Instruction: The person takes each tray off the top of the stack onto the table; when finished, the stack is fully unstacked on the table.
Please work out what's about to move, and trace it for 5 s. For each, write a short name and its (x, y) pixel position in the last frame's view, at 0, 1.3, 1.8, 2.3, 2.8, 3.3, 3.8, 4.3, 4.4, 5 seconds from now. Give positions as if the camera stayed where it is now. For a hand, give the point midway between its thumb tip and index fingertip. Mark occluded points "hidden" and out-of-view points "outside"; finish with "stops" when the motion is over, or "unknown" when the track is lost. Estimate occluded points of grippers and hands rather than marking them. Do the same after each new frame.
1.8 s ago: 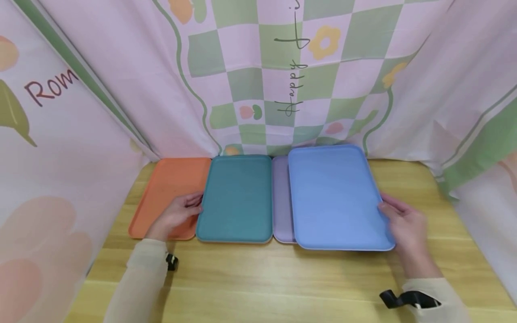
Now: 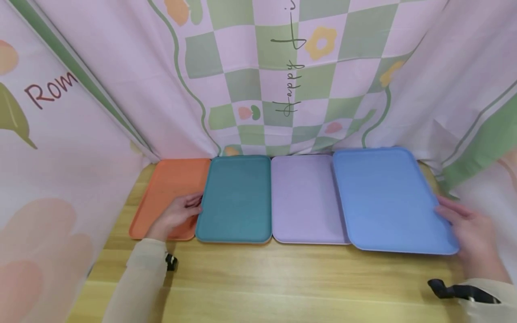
right hand: (445, 200) (444, 199) (444, 201) (445, 204) (446, 201) (446, 195) (418, 188) (392, 182) (387, 182) (361, 177)

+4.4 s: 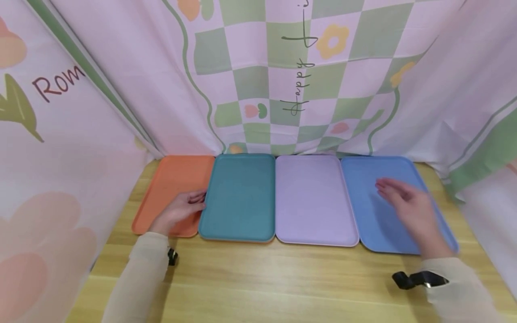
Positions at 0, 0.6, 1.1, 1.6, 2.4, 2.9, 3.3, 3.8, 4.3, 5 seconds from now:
right hand: (393, 183) (368, 178) (344, 176) (324, 177) (302, 183) (294, 185) (289, 188) (284, 192) (287, 193) (295, 191)

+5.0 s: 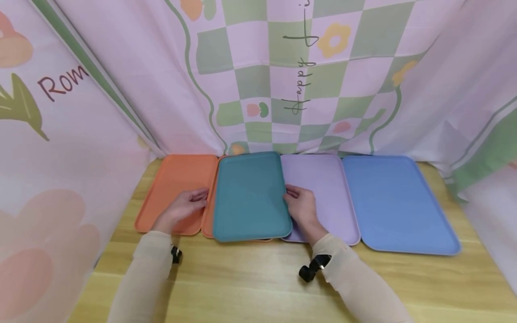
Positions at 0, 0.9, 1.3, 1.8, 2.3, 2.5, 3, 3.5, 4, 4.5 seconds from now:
teal tray: (251, 196) (274, 206) (279, 211) (280, 223) (280, 246) (281, 254) (282, 271) (283, 281) (282, 286) (282, 291)
right hand: (296, 190) (317, 188) (320, 187) (317, 192) (312, 206) (310, 213) (303, 227) (298, 236) (297, 241) (298, 243)

